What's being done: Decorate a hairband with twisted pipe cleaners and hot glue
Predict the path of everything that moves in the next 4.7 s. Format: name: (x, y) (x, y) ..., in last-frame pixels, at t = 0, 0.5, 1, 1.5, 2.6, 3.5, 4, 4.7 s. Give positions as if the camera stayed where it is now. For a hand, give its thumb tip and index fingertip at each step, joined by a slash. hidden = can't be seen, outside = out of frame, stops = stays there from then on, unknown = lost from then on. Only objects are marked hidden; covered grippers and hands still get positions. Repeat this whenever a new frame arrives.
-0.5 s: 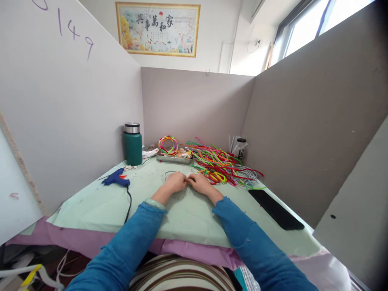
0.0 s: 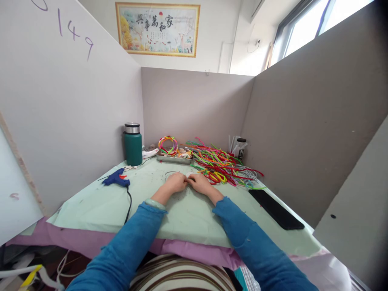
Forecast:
green pipe cleaner: hidden hidden hidden (187, 178) (188, 174) (191, 175) (193, 173) (189, 172)
thin dark hairband: (169, 172) (169, 172) (169, 172) (169, 172) (189, 185) stops
left hand: (187, 183)/(185, 184) (187, 184)/(186, 184) (187, 183)/(185, 184) (185, 180)/(186, 181) (190, 176)/(188, 174) (190, 176)/(193, 174) (191, 175)/(192, 173) (187, 172)/(186, 172)
right hand: (188, 180)/(188, 183) (188, 180)/(188, 182) (188, 180)/(187, 182) (188, 178)/(187, 179) (190, 173)/(190, 177) (191, 171)/(193, 176) (193, 170)/(195, 175) (189, 176)/(190, 179)

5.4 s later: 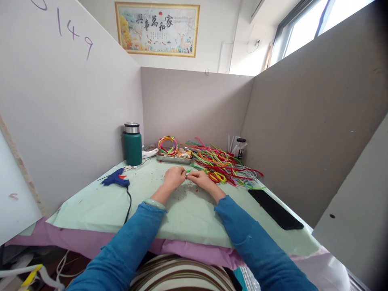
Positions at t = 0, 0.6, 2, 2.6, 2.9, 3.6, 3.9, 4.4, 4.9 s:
right hand: (187, 177)/(189, 182) (188, 176)/(190, 181) (190, 173)/(192, 179) (192, 170)/(195, 176) stops

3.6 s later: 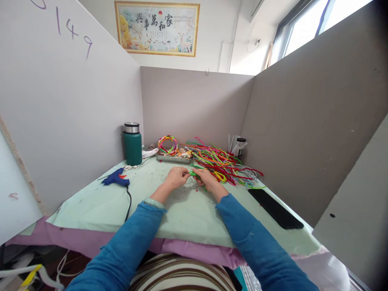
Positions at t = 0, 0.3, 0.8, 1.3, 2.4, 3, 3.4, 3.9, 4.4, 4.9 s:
left hand: (190, 175)/(189, 177) (189, 175)/(189, 177) (190, 175)/(188, 177) (190, 175)/(188, 178) (189, 170)/(188, 175) (189, 170)/(189, 169) (189, 171)/(190, 172) (186, 169)/(184, 169) (186, 169)/(184, 170) (187, 171)/(187, 172)
right hand: (192, 168)/(194, 175) (192, 168)/(194, 175) (192, 169)/(195, 176) (192, 169)/(194, 175) (195, 167)/(197, 172) (191, 171)/(194, 177) (191, 172)/(192, 177) (191, 171)/(191, 170) (188, 174)/(187, 175) (188, 177)/(188, 176)

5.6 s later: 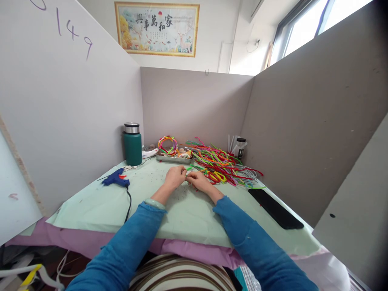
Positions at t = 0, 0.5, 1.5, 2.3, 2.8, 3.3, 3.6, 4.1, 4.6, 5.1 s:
right hand: (187, 179)/(189, 183) (191, 175)/(192, 179) (192, 171)/(193, 176) (191, 171)/(190, 173) (196, 167)/(197, 164) (197, 165)/(198, 165) (194, 168)/(195, 173) (193, 172)/(191, 169) (191, 172)/(191, 171) (190, 171)/(191, 174)

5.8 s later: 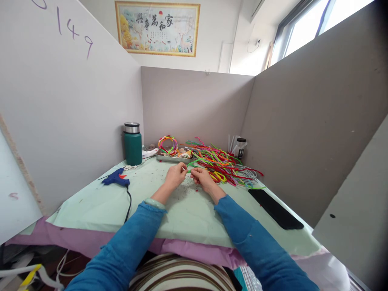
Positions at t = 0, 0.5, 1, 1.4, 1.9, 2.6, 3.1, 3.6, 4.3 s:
left hand: (187, 170)/(187, 169) (187, 171)/(187, 171) (188, 171)/(188, 174) (188, 174)/(189, 176) stops

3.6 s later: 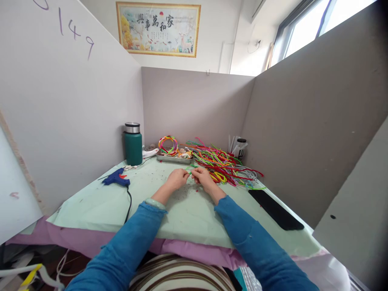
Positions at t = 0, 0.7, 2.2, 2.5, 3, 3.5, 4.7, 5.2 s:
left hand: (188, 175)/(187, 180) (188, 175)/(188, 179) (188, 172)/(189, 177) (189, 172)/(190, 178) (191, 172)/(191, 178) (188, 171)/(191, 172) (186, 171)/(186, 171) (185, 174)/(187, 173)
right hand: (191, 172)/(193, 175) (192, 171)/(193, 174) (188, 179)/(187, 175) (189, 178)/(188, 175) stops

